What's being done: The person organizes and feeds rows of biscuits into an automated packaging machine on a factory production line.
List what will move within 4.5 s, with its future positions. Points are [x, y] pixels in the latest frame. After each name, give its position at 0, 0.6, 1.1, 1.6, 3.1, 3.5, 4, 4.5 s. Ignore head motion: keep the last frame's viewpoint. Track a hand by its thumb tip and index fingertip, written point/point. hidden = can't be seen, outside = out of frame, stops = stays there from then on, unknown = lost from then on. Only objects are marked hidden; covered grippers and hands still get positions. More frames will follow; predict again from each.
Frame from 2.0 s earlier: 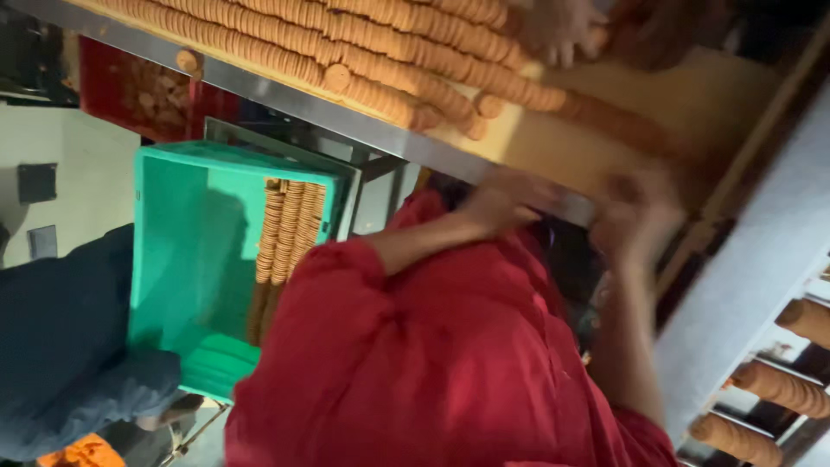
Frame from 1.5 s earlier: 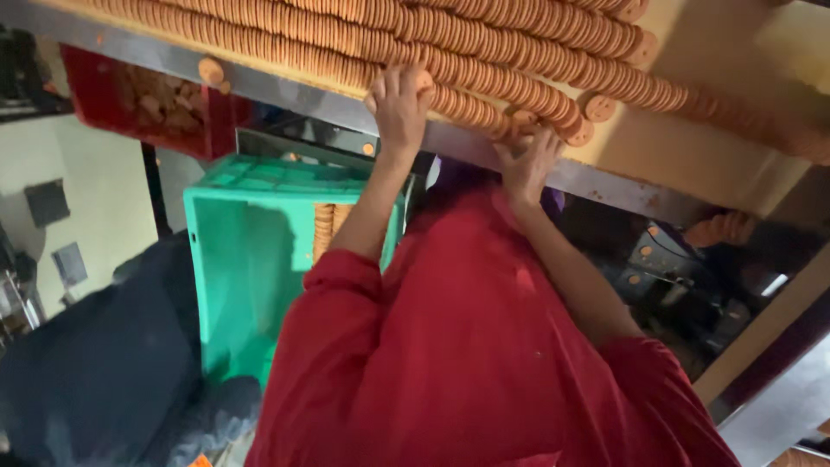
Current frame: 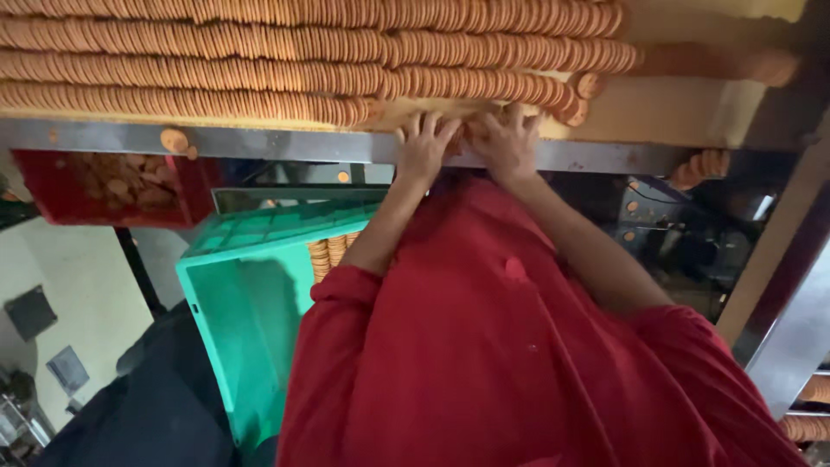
stack of round biscuits: [438, 132] [686, 61] outside hidden hidden hidden hidden hidden
stack of round biscuits: [493, 130] outside outside hidden hidden hidden hidden hidden
stack of round biscuits: hidden hidden hidden [536, 99] [596, 130] outside hidden hidden
stack of round biscuits: hidden hidden hidden [479, 100] [500, 133] [535, 120] [501, 164] [519, 142]
left hand: [442, 140]/[454, 120] [651, 77]/[657, 28] outside [514, 135]/[505, 108] [526, 134]/[527, 110] [550, 144]/[560, 113] [518, 170]/[515, 148] [518, 161]/[522, 143]
right hand: [470, 141]/[478, 125] outside outside [601, 158]/[633, 133] [596, 143]/[616, 109] outside [568, 167]/[575, 152] [555, 140]/[553, 124]

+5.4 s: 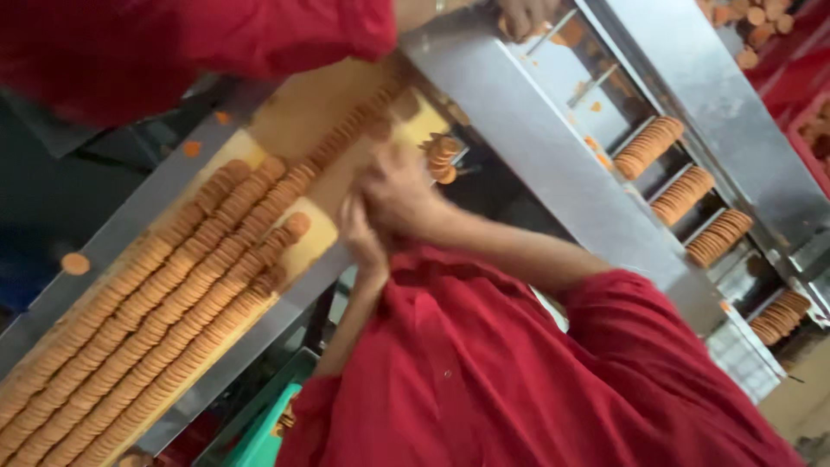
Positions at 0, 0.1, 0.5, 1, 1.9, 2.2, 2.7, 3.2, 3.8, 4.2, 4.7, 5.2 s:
stack of round biscuits: [376, 201] [468, 150] [584, 112] hidden hidden hidden hidden hidden hidden hidden hidden hidden
stack of round biscuits: hidden hidden hidden [200, 366] [265, 322] [272, 306] [353, 150] [628, 86] hidden hidden hidden hidden
stack of round biscuits: hidden hidden hidden [238, 331] [291, 296] [307, 277] [588, 134] [737, 202] hidden hidden hidden hidden
stack of round biscuits: hidden hidden hidden hidden hidden hidden hidden hidden [269, 311] [269, 311] [293, 307] [287, 303]
stack of round biscuits: hidden hidden hidden hidden hidden hidden hidden hidden [318, 265] [318, 261] [348, 261] [345, 256]
left hand: [380, 209]/[362, 188] [455, 171]/[448, 144] [494, 230]/[508, 217] [235, 381]/[202, 381] [282, 323]/[269, 302] [282, 309]/[281, 290] [381, 161]/[348, 139] [656, 92]/[647, 59] [387, 287]/[372, 271] [321, 292]/[285, 278] [327, 304]/[304, 291] [335, 287]/[315, 265]
right hand: [377, 208]/[371, 186] [461, 169]/[463, 133] [563, 132]/[572, 97] [288, 327]/[291, 312] [290, 320]/[272, 296] [304, 298]/[292, 277] [570, 117]/[572, 99] outside [382, 268]/[380, 239] [340, 284]/[318, 252] [360, 274]/[339, 255] [335, 279]/[325, 252]

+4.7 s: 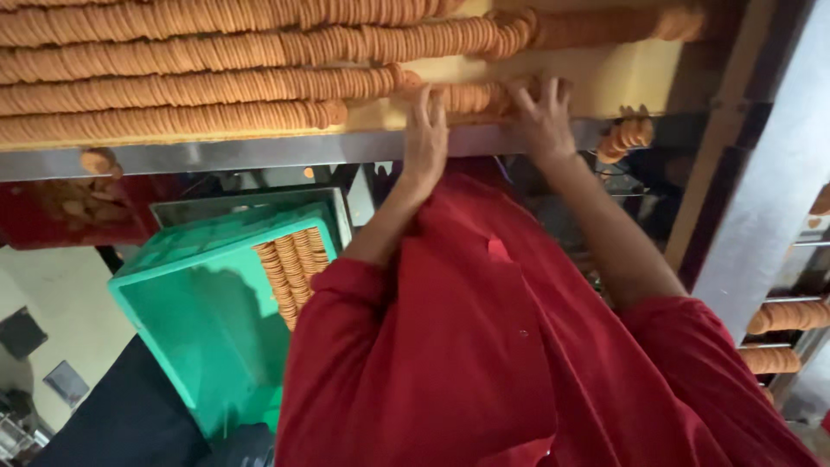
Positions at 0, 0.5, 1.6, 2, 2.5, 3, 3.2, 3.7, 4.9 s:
stack of round biscuits: [447, 99] [444, 90] outside hidden hidden hidden hidden hidden hidden
stack of round biscuits: [512, 97] [509, 91] outside outside hidden hidden hidden hidden hidden
stack of round biscuits: hidden hidden hidden hidden hidden [318, 148] [322, 150] [416, 149] outside
stack of round biscuits: hidden hidden hidden hidden hidden [387, 139] [405, 145] [471, 147] outside
left hand: [447, 124]/[444, 93] [466, 113]/[474, 77] outside unknown
right hand: [502, 120]/[507, 85] [477, 106]/[489, 72] outside outside outside [432, 149]/[442, 139] [415, 163]/[426, 135] [455, 172]/[461, 154] outside

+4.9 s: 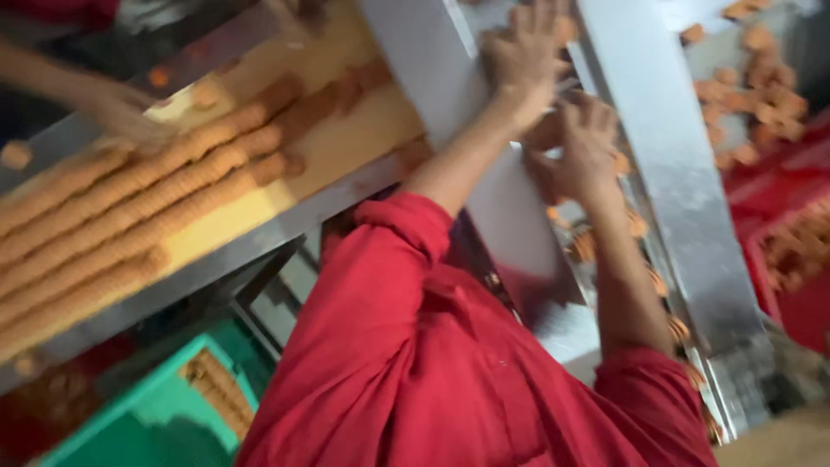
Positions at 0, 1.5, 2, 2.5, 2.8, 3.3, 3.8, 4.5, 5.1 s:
stack of round biscuits: hidden [263, 198] [438, 59] [444, 44] hidden hidden hidden hidden hidden
stack of round biscuits: hidden [308, 183] [491, 64] [538, 119] hidden hidden hidden hidden hidden
small bunch of loose biscuits: [414, 156] [414, 156] [414, 156] [414, 156] [414, 156] [449, 159] [578, 159] hidden hidden
left hand: [566, 70]/outside [292, 211]/[278, 183] [454, 59]/[457, 26] [477, 60]/[466, 26] [348, 226]/[346, 209] [271, 228]/[273, 218] [346, 193]/[349, 185] [327, 260]/[328, 252] [152, 263]/[120, 240]
right hand: [535, 154]/[556, 104] [298, 200]/[301, 170] [471, 91]/[482, 47] [554, 145]/[551, 81] [496, 148]/[490, 129] [465, 138]/[474, 146] [563, 156]/[572, 148] [443, 240]/[442, 228] [225, 244]/[210, 218]

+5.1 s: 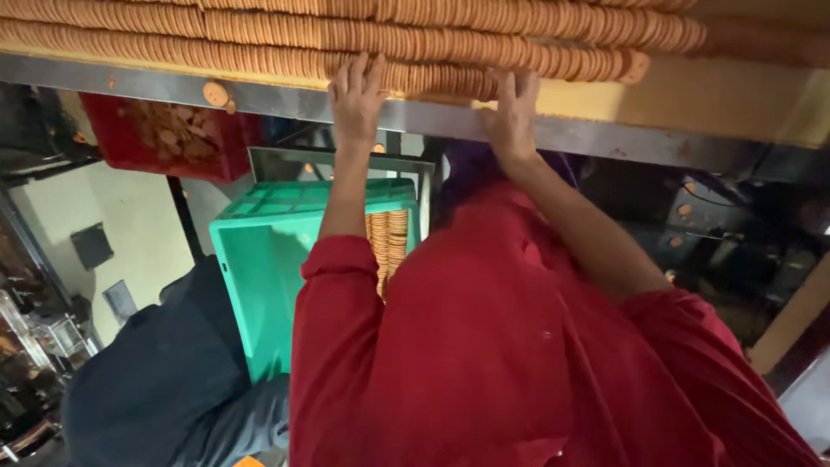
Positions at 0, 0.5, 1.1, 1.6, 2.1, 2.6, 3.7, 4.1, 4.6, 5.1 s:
stack of round biscuits: [396, 77] [468, 100] [496, 98] [496, 113] outside outside hidden hidden hidden hidden
stack of round biscuits: [473, 83] [532, 102] [544, 104] [600, 137] outside outside hidden hidden hidden hidden
stack of round biscuits: hidden hidden hidden hidden hidden hidden [575, 121] [573, 115] [599, 114] outside
stack of round biscuits: hidden hidden hidden hidden hidden hidden [639, 130] [636, 123] [695, 135] outside
left hand: [388, 95]/[380, 57] [456, 112]/[463, 76] [507, 109]/[525, 86] [517, 124]/[502, 93] outside outside [563, 137]/[592, 106] [583, 136]/[595, 104] [627, 120]/[614, 95] outside
right hand: [484, 112]/[496, 78] [539, 125]/[542, 91] [523, 115]/[538, 88] [609, 169]/[624, 149] outside outside [619, 147]/[644, 116] [614, 135]/[632, 105] [659, 143]/[680, 126] outside

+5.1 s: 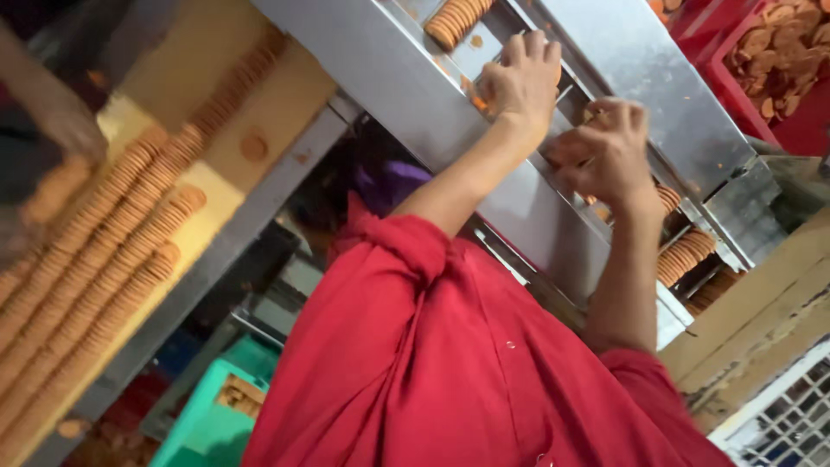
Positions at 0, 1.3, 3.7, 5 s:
stack of round biscuits: hidden hidden [189, 223] [204, 244]
left hand: [542, 85]/[539, 49] [130, 337]/[102, 328] [495, 175]/[477, 128] [236, 239]/[228, 222]
right hand: [560, 160]/[566, 136] [168, 300]/[136, 296] [521, 199]/[522, 193] [251, 235]/[246, 215]

